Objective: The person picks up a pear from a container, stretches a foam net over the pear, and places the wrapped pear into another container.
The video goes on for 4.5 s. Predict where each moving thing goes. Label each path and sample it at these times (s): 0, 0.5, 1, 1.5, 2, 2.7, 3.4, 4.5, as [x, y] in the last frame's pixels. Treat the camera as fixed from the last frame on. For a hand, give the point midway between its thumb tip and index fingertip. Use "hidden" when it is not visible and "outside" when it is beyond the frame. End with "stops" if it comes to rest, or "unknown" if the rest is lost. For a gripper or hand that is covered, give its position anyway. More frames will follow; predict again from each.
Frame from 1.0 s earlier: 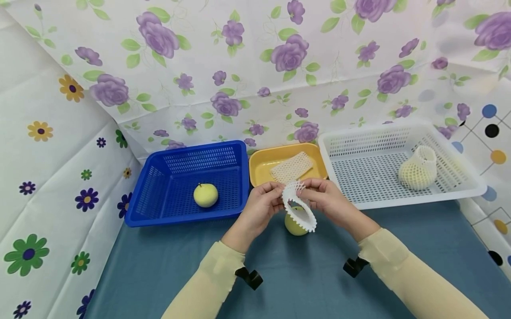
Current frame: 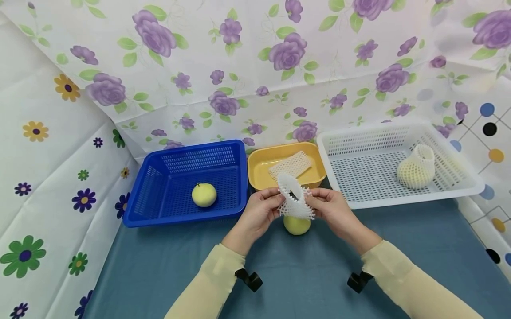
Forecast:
white foam net sleeve: [295, 198] [297, 203] [296, 207] [297, 208] stops
left hand: [282, 192] [284, 197] [284, 200] [283, 201] [282, 203] [279, 206] [278, 206] [285, 211]
right hand: [299, 195] [302, 201] [303, 206] [304, 207] [307, 210] [308, 213] [308, 211] [296, 215]

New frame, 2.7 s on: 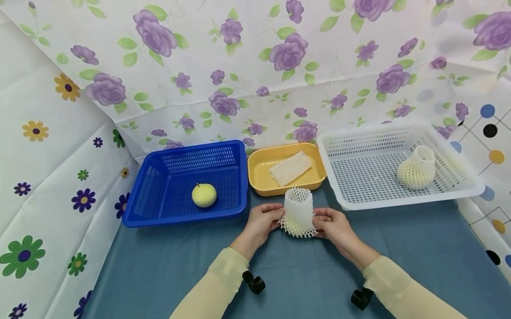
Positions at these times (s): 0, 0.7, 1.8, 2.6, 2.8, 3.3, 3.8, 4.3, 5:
left hand: [279, 207] [278, 207] [285, 212] [283, 216] [284, 216] [286, 218] [286, 216] [287, 217] [287, 221]
right hand: [308, 213] [308, 211] [296, 215] [293, 217] [293, 217] [294, 218] [298, 217] [298, 219] [299, 221]

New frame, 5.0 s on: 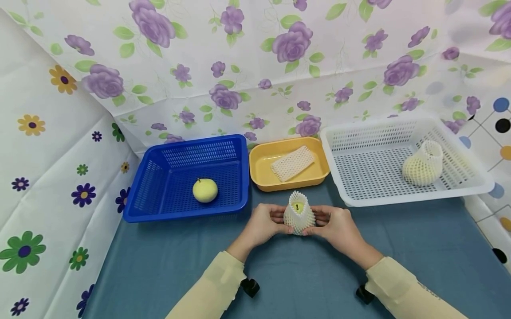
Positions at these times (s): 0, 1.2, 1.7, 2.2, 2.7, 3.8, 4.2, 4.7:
white foam net sleeve: [299, 214] [298, 207] [293, 187] [292, 177] [293, 175] [291, 176] [289, 178] [288, 179]
yellow-green pear: [299, 218] [299, 212] [295, 192] [293, 182] [293, 180] [292, 181] stops
left hand: [289, 218] [291, 213] [285, 192] [280, 183] [282, 183] [276, 177] stops
right hand: [302, 218] [299, 211] [303, 182] [306, 177] [305, 176] [303, 179] [301, 183] [299, 183]

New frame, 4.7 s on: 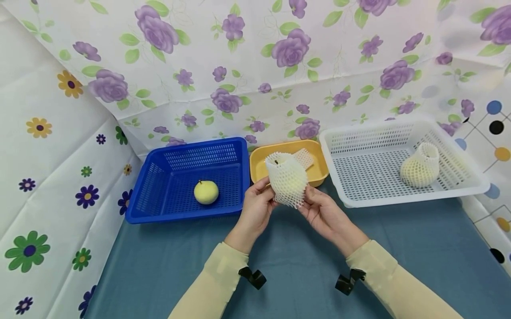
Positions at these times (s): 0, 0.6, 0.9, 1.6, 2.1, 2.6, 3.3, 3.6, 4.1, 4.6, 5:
white foam net sleeve: [287, 180] [289, 177] [284, 179] [282, 183] [288, 189] [294, 187] [297, 188] [304, 187] [322, 174] [366, 143] [388, 142]
yellow-green pear: [289, 183] [290, 179] [286, 182] [284, 187] [289, 190] [294, 188] [297, 190] [303, 189] [321, 177] [362, 146] [385, 145]
left hand: [276, 180] [273, 176] [273, 174] [275, 176] [281, 183] [281, 182] [282, 182] [288, 180] [300, 173] [315, 177] [327, 182]
right hand: [299, 184] [297, 183] [296, 184] [299, 179] [291, 186] [293, 185] [296, 186] [300, 186] [318, 173] [357, 148] [377, 148]

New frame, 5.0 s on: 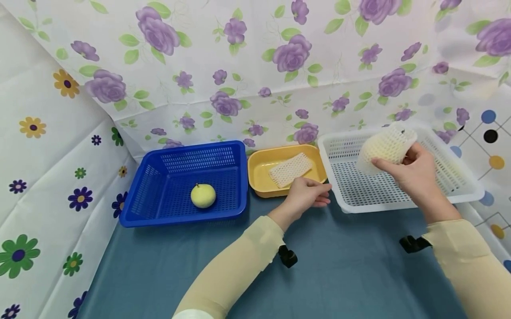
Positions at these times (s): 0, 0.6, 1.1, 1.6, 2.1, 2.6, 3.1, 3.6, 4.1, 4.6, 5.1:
white foam net sleeve: [386, 148] [399, 164] [393, 173] [388, 177] [389, 178] [391, 178] [399, 183] [400, 183] [402, 184] [406, 190] [406, 190]
yellow-green pear: [383, 151] [396, 167] [392, 177] [388, 181] [388, 182] [390, 182] [395, 186] [396, 186] [396, 187] [400, 190] [400, 190]
right hand: [376, 153] [390, 168] [388, 174] [385, 174] [384, 176] [384, 180] [392, 184] [397, 179] [398, 175] [403, 165] [391, 152]

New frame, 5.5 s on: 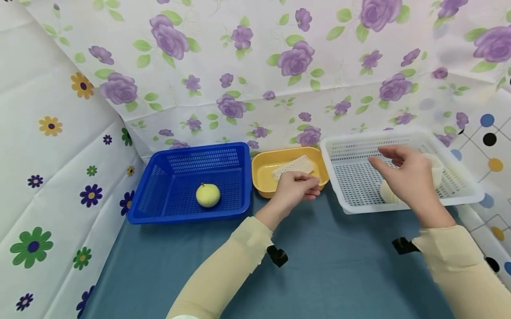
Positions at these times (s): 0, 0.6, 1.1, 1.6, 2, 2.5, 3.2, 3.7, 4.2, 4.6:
left hand: [314, 180] [290, 173] [282, 184] [275, 189] [246, 177] [187, 171] [133, 183] [132, 196] [135, 200] [134, 201]
right hand: [370, 153] [341, 163] [317, 184] [308, 191] [295, 181] [269, 169] [235, 169] [224, 172] [220, 173] [209, 178]

